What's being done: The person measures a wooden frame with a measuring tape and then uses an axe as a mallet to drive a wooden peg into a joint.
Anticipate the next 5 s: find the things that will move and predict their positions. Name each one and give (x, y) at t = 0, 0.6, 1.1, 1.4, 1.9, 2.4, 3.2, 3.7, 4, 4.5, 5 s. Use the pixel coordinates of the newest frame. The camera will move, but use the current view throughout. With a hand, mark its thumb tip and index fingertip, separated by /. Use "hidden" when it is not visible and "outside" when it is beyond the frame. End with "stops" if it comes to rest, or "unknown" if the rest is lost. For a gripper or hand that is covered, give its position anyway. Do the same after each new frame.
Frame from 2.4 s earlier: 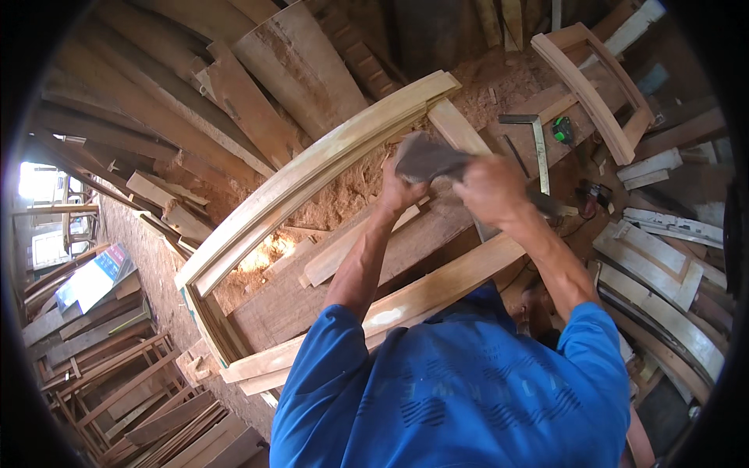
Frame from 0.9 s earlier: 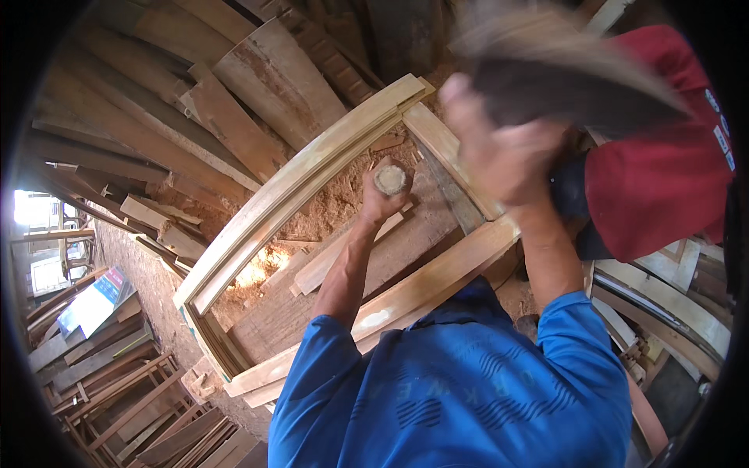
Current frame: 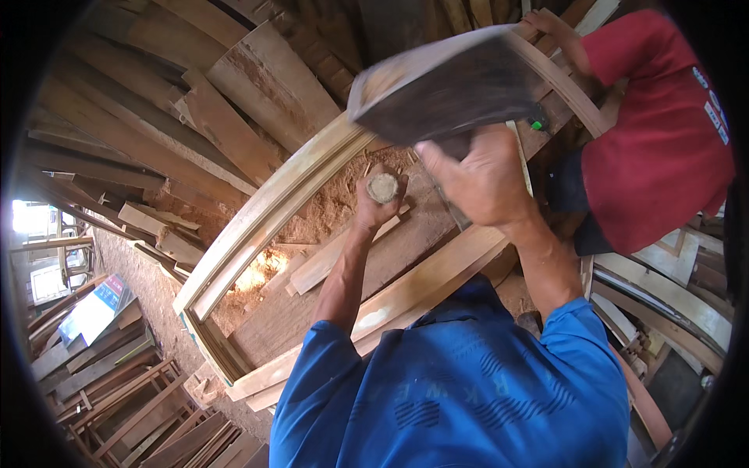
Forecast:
axe with dark metal head: (451, 91) (424, 159) (400, 174) (424, 173) (435, 260) (431, 283) (460, 240) (426, 142) (533, 36) (517, 39) (407, 143)
chisel with frayed wooden handle: (383, 187) (368, 173) (376, 194) (373, 176) (388, 181) (368, 165) (377, 170) (388, 175) (384, 181) stops
left hand: (405, 179)/(399, 178) (396, 167)/(384, 151) (403, 184)/(401, 166) (395, 166)/(384, 163) (409, 182)/(402, 179) (386, 154)/(379, 158) (394, 163)/(392, 162) (404, 168)/(400, 166) (400, 176)/(398, 171) (402, 179)/(400, 173) (403, 176)/(397, 158)
right hand: (421, 154)/(421, 139) (420, 204)/(420, 180) (426, 191)/(426, 172) (425, 217)/(425, 190) (391, 256)/(405, 250) (388, 272)/(399, 268) (411, 232)/(420, 227) (426, 156)/(434, 143) (435, 97)/(436, 75) (433, 110)/(427, 72) (414, 183)/(415, 168)

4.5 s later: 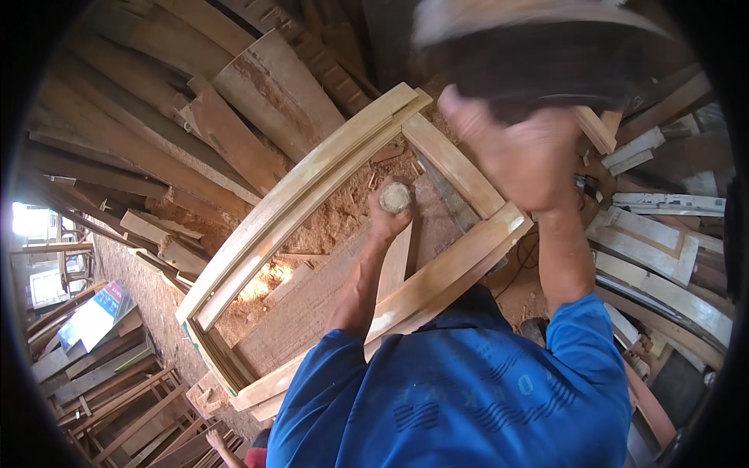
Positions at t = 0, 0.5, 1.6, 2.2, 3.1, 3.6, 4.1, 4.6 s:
axe with dark metal head: (536, 61) (421, 156) (439, 300) (439, 302) (447, 154) (426, 179) (430, 190) (464, 191)
chisel with frayed wooden handle: (394, 198) (396, 197) (397, 186) (386, 179) (401, 184) (403, 199) (388, 189) (374, 178)
left hand: (411, 191)/(410, 185) (413, 188)/(407, 170) (419, 183)/(414, 177) (406, 175)/(403, 169) (416, 184)/(418, 177) (424, 189)/(426, 182) (421, 200)/(422, 185) (394, 170)/(388, 167)
right hand: (455, 127)/(450, 90) (428, 197)/(428, 181) (392, 291)/(403, 284) (392, 292)/(402, 284) (447, 177)/(455, 173) (451, 188)/(457, 179) (445, 197)/(447, 188) (437, 217)/(440, 203)

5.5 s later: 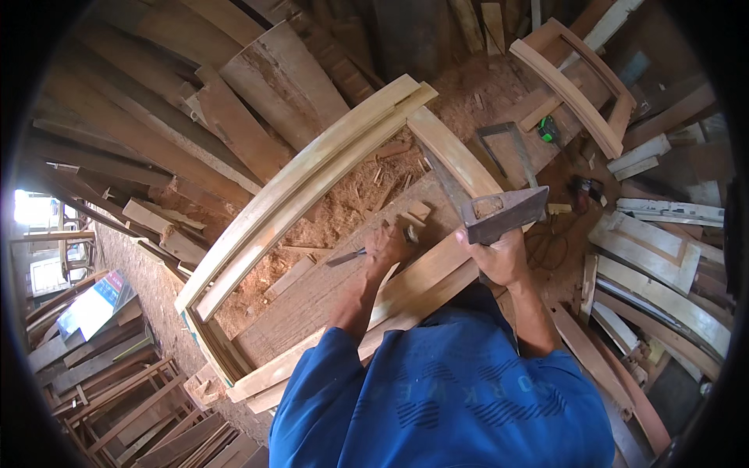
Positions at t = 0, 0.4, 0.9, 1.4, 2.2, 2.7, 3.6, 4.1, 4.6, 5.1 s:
axe with dark metal head: (503, 215) (509, 209) (545, 201) (558, 206) (554, 199) (558, 197) (481, 181) (440, 187) (465, 174) (473, 179)
chisel with frayed wooden handle: (367, 248) (362, 249) (393, 189) (397, 180) (397, 180) (398, 178) (405, 189) (402, 204) (388, 184) (409, 189)
short wooden rail with tenon: (392, 260) (383, 262) (399, 246) stops
left hand: (418, 244)/(404, 222) (407, 240)/(393, 221) (411, 182)/(403, 179) (417, 179)/(408, 175) (417, 176)/(409, 178) (417, 176)/(410, 177) (426, 189)/(417, 186) (425, 200)/(421, 180) (406, 172)/(399, 175) (414, 213)/(376, 180)
right hand: (461, 238)/(467, 228) (466, 228)/(469, 217) (484, 215)/(496, 210) (495, 212)/(508, 216) (488, 205)/(505, 210) (481, 198)/(492, 185) (458, 189)/(466, 183) (459, 203)/(459, 196) (439, 212)/(441, 191) (445, 217)/(443, 194)

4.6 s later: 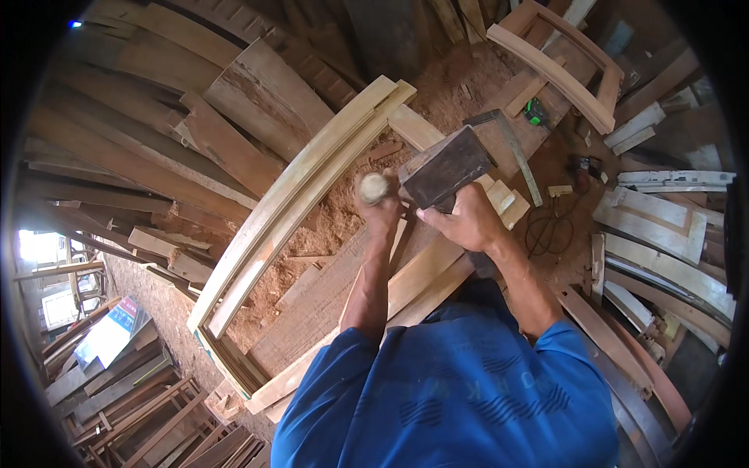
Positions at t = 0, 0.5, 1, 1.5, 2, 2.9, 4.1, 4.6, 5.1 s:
axe with dark metal head: (446, 171) (455, 174) (503, 194) (504, 200) (507, 205) (487, 251) (491, 266) (488, 261) (512, 224)
chisel with frayed wooden handle: (374, 188) (393, 191) (447, 192) (447, 199) (448, 201) (349, 185) (374, 193) (395, 204) (385, 198)
short wooden rail with tenon: (396, 248) (396, 248) (370, 252) (361, 257) (369, 267) (383, 266) stops
left hand: (391, 175)/(384, 178) (402, 215)/(362, 186) (384, 275)/(369, 238) (372, 264)/(340, 229) (399, 251)/(380, 216) (376, 176)/(363, 175) (394, 180)/(384, 184) (409, 192)/(398, 195) (406, 188)/(394, 191)
right hand: (424, 212)/(424, 190) (430, 216)/(426, 193) (467, 226)/(473, 204) (470, 232)/(476, 206) (469, 236)/(476, 210) (429, 255)/(440, 232) (429, 260)/(455, 248) (427, 259)/(453, 246) (438, 239)/(451, 228)

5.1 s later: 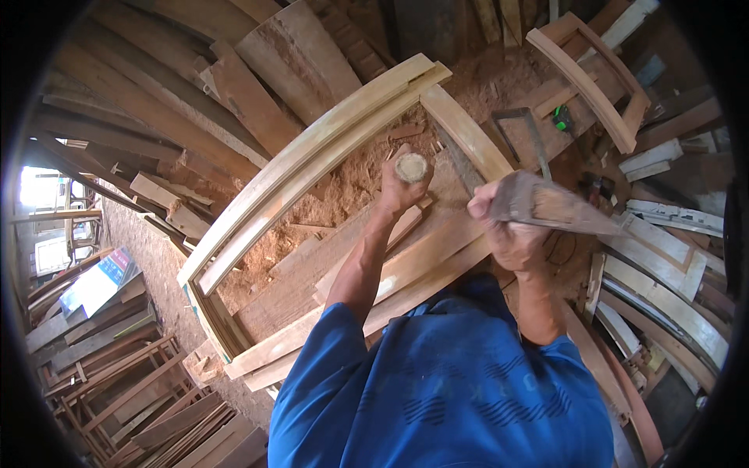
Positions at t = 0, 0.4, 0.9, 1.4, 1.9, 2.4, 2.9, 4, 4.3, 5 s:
axe with dark metal head: (544, 206) (638, 184) (443, 144) (429, 155) (429, 163) (454, 131) (424, 177) (495, 263) (469, 260) (553, 223)
chisel with frayed wooden handle: (411, 168) (409, 170) (410, 170) (404, 181) (407, 182) (410, 186) (407, 199) (426, 191) (429, 181) (411, 168)
left hand: (433, 162)/(421, 163) (431, 163)/(419, 164) (433, 167)/(426, 166) (433, 169)/(424, 168) (435, 170)/(426, 170) (429, 178)/(422, 176) (434, 188)/(430, 175) (446, 202)/(438, 189) (449, 185)/(442, 176) (435, 162)/(423, 164)
right hand: (469, 208)/(483, 200) (562, 153)/(570, 138) (465, 180)/(469, 160) (463, 193)/(463, 173) (459, 190)/(464, 170) (460, 178)/(456, 154) (460, 194)/(457, 174) (434, 244)/(447, 241) (418, 245)/(427, 240) (485, 202)/(504, 187)

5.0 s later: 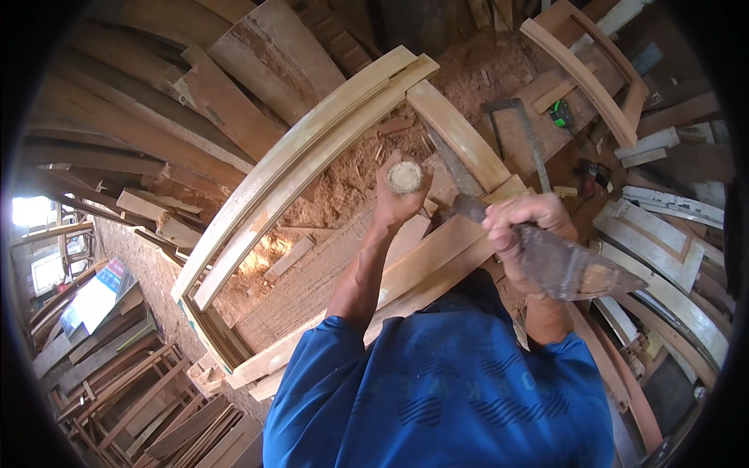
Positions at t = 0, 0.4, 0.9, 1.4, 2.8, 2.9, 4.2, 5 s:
axe with dark metal head: (559, 263) (598, 273) (461, 170) (723, 207) (531, 210) (471, 208) (466, 203) (465, 202)
chisel with frayed wooden handle: (405, 178) (404, 180) (424, 196) (414, 176) (441, 209) (436, 212) (392, 231) (369, 215)
left hand: (430, 171)/(418, 173) (429, 174)/(419, 175) (447, 192)/(440, 188) (436, 175)/(424, 175) (456, 211)/(450, 202) (458, 214)/(452, 206) (413, 236)/(395, 219) (421, 205)/(402, 189)
right hand: (488, 240)/(509, 219) (532, 237)/(554, 213) (489, 203)/(483, 186) (662, 128)/(664, 134) (511, 207)/(516, 199) (503, 216)/(506, 208) (470, 229)/(471, 210) (470, 228)/(469, 209)

